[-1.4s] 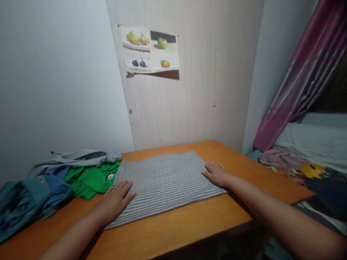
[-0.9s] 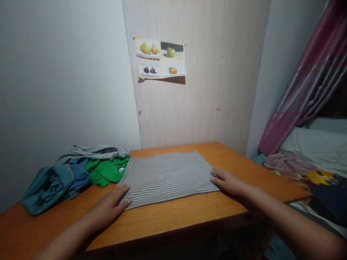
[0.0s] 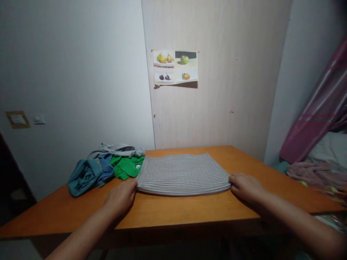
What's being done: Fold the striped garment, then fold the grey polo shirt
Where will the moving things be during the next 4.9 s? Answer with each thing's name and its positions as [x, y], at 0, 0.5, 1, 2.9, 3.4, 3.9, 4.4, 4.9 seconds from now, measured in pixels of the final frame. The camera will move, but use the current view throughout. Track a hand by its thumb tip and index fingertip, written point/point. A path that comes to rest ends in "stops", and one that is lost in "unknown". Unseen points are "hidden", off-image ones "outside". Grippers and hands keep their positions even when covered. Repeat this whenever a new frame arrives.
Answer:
grey and white striped shirt: [182, 173] [178, 169] [176, 147] [184, 177] [186, 185] [187, 185] [190, 183] [187, 179]
left hand: [136, 189]/[137, 191] [138, 180]/[143, 179] [135, 142]/[138, 144] [143, 137]/[143, 140] unknown
right hand: [234, 186]/[232, 187] [226, 165]/[224, 165] [223, 133]/[220, 132] [232, 128]/[232, 129] [216, 154]/[216, 155] unknown

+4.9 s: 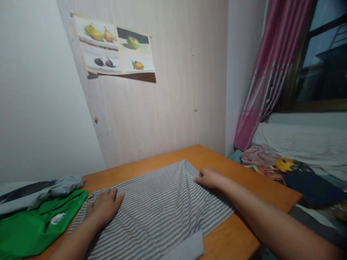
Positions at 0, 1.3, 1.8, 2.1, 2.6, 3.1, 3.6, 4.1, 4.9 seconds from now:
left hand: [122, 194]/[117, 191] [123, 194]/[117, 191] [122, 194]/[118, 195] [122, 195]/[118, 194] [122, 194]/[118, 194] [123, 195]/[119, 194] [122, 194]/[119, 194] [123, 194]/[118, 193] [109, 194]/[108, 194]
right hand: [196, 179]/[201, 180] [197, 169]/[198, 173] [184, 165]/[185, 166] unknown

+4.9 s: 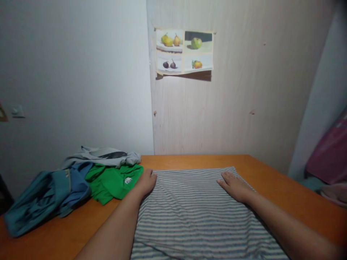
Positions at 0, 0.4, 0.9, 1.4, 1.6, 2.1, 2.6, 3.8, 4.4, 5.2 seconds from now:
right hand: [219, 181]/[221, 174] [219, 181]/[222, 174] [218, 180]/[220, 175] [217, 180]/[220, 174] [217, 180]/[220, 174] [217, 181]/[220, 175] [217, 181]/[220, 175] [218, 181]/[220, 175] [217, 181]/[220, 174] [224, 175]/[228, 169]

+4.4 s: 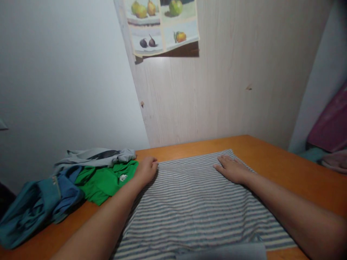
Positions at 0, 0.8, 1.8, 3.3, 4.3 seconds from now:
left hand: [156, 164]/[156, 163] [165, 182]/[164, 176] outside/[190, 254] [177, 232]/[183, 228] [120, 229]/[126, 230]
right hand: [215, 166]/[218, 159] [222, 160]/[225, 153] [268, 225]/[251, 212] [255, 226]/[241, 217] [257, 232]/[236, 217]

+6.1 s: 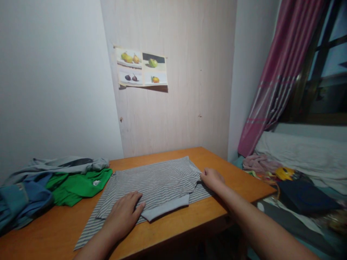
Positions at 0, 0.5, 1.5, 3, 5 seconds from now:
left hand: [142, 204]/[141, 196] [142, 205]/[142, 196] [144, 195]/[142, 188] [148, 197]/[142, 186] [144, 194]/[141, 185]
right hand: [204, 175]/[204, 177] [194, 178]/[194, 174] [186, 177]/[186, 174] [141, 175]/[142, 172] [161, 174]/[162, 169]

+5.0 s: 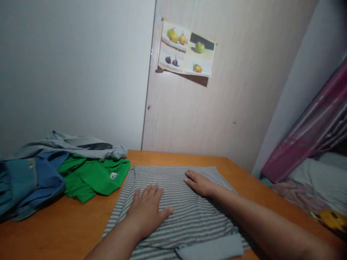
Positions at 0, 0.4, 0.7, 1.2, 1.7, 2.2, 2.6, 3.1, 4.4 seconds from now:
left hand: [171, 208]/[163, 191] [170, 208]/[162, 190] [170, 208]/[161, 190] [169, 207]/[161, 189] [169, 206]/[162, 189] [167, 204]/[161, 190] [166, 204]/[160, 192] [166, 202]/[161, 192] [165, 201]/[158, 193]

